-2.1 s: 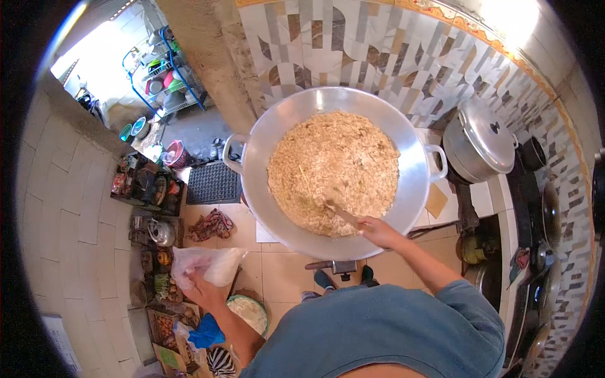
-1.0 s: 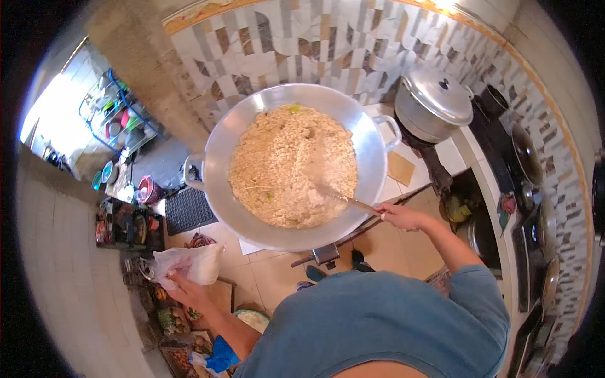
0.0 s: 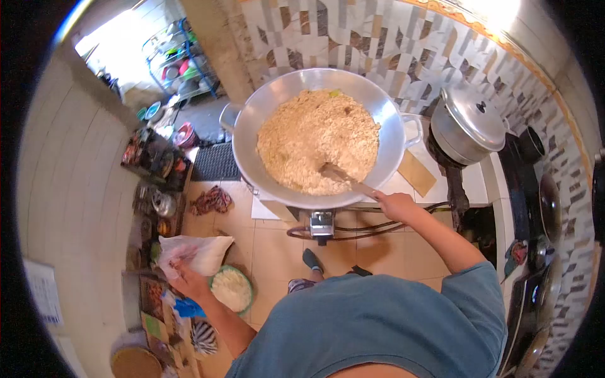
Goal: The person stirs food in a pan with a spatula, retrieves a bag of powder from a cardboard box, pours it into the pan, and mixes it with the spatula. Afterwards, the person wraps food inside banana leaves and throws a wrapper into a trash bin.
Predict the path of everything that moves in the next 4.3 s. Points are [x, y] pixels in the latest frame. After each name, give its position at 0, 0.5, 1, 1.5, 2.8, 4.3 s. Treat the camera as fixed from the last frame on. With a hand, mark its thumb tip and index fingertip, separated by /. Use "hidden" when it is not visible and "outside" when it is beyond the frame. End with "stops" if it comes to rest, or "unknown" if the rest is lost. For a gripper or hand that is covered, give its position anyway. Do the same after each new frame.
wooden spatula: [354, 183] [369, 248] hidden hidden hidden hidden
plastic bag of white powder: [197, 255] outside outside outside hidden hidden
left hand: [176, 260]/[178, 255] outside outside outside unknown
right hand: [381, 204]/[374, 191] [316, 300]/[308, 291] outside outside unknown

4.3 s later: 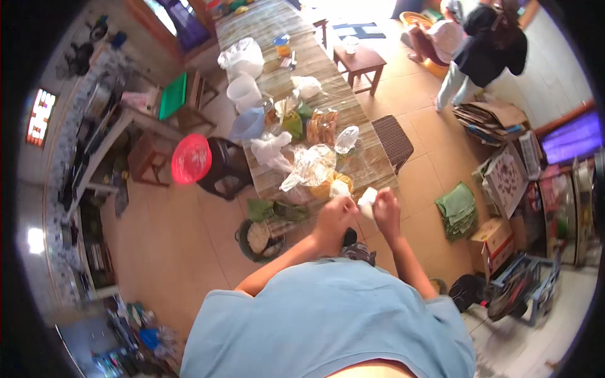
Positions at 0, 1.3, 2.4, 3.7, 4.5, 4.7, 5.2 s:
plastic bag of white powder: [367, 202] [358, 169] [358, 169] [358, 169] [358, 169] [358, 169] hidden
banana leaf wrapper: [277, 210] [277, 210] [264, 206] [238, 228] [238, 245] [229, 257] [196, 325]
left hand: [353, 212]/[349, 210] [259, 278]/[259, 276] [241, 207]/[251, 196] [214, 245]/[226, 218] [215, 260]/[223, 239] [206, 273]/[212, 253] [182, 340]/[179, 328]
right hand: [374, 200]/[380, 197] [290, 209]/[286, 200] [277, 205]/[271, 198] [265, 233]/[249, 232] [247, 250]/[243, 247] [235, 263]/[229, 259] [195, 331]/[191, 331]

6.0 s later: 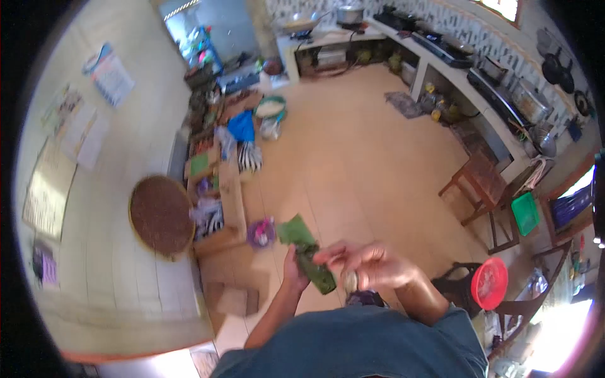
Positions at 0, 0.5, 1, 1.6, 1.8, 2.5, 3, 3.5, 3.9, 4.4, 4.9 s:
banana leaf wrapper: [307, 253] [276, 134] [292, 55] [271, 48] [264, 47] [255, 34] [233, 42] [220, 40] [211, 42] [204, 44] [198, 47]
left hand: [291, 244]/[312, 241] [260, 130]/[275, 126] [280, 51]/[292, 51] [264, 45]/[266, 46] [257, 44]/[259, 45] [247, 32]/[249, 33] [226, 41]/[228, 42] [213, 41]/[215, 41] [206, 43]/[207, 43] [199, 45]/[200, 45] [195, 48]/[196, 48]
right hand: [362, 285]/[344, 282] [329, 30]/[317, 32] [333, 9]/[327, 12] [308, 31]/[306, 33] [307, 39]/[306, 40] [286, 31]/[287, 32] [250, 35]/[250, 36] [245, 36]/[245, 37] [233, 35]/[233, 36] [222, 36]/[222, 36] [208, 39]/[208, 39]

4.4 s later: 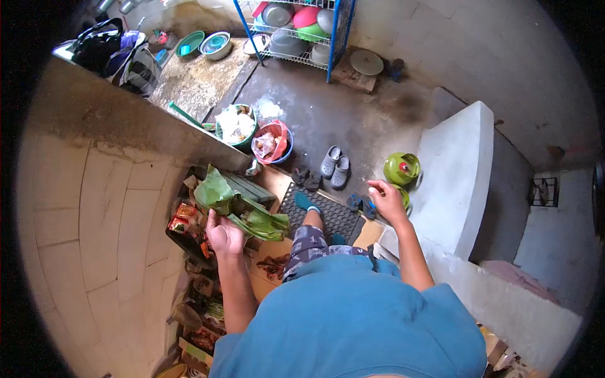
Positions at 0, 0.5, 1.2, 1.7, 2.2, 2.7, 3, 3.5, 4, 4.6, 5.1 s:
banana leaf wrapper: [240, 208] [228, 126] [179, 169] [221, 151] [268, 89] [265, 98] [273, 107] [281, 119] [277, 167] [290, 193] [262, 117]
pale lump of food: hidden hidden hidden hidden [278, 89] [284, 91] [285, 96] [278, 110] [276, 155] [285, 182] [268, 103]
left hand: [211, 208]/[219, 195] [212, 126]/[223, 120] [180, 180]/[184, 173] [222, 163]/[223, 159] [261, 102]/[263, 100] [271, 103]/[269, 102] [273, 114]/[272, 112] [279, 132]/[277, 130] [282, 173]/[276, 175] [294, 227]/[288, 227] [249, 144]/[246, 143]
right hand: [372, 190]/[371, 184] [304, 120]/[302, 118] [202, 161]/[190, 158] [242, 134]/[230, 134] [286, 74]/[281, 74] [290, 89]/[289, 89] [291, 91]/[293, 93] [282, 105]/[282, 107] [279, 149]/[281, 150] [286, 175]/[290, 175] [271, 99]/[274, 101]

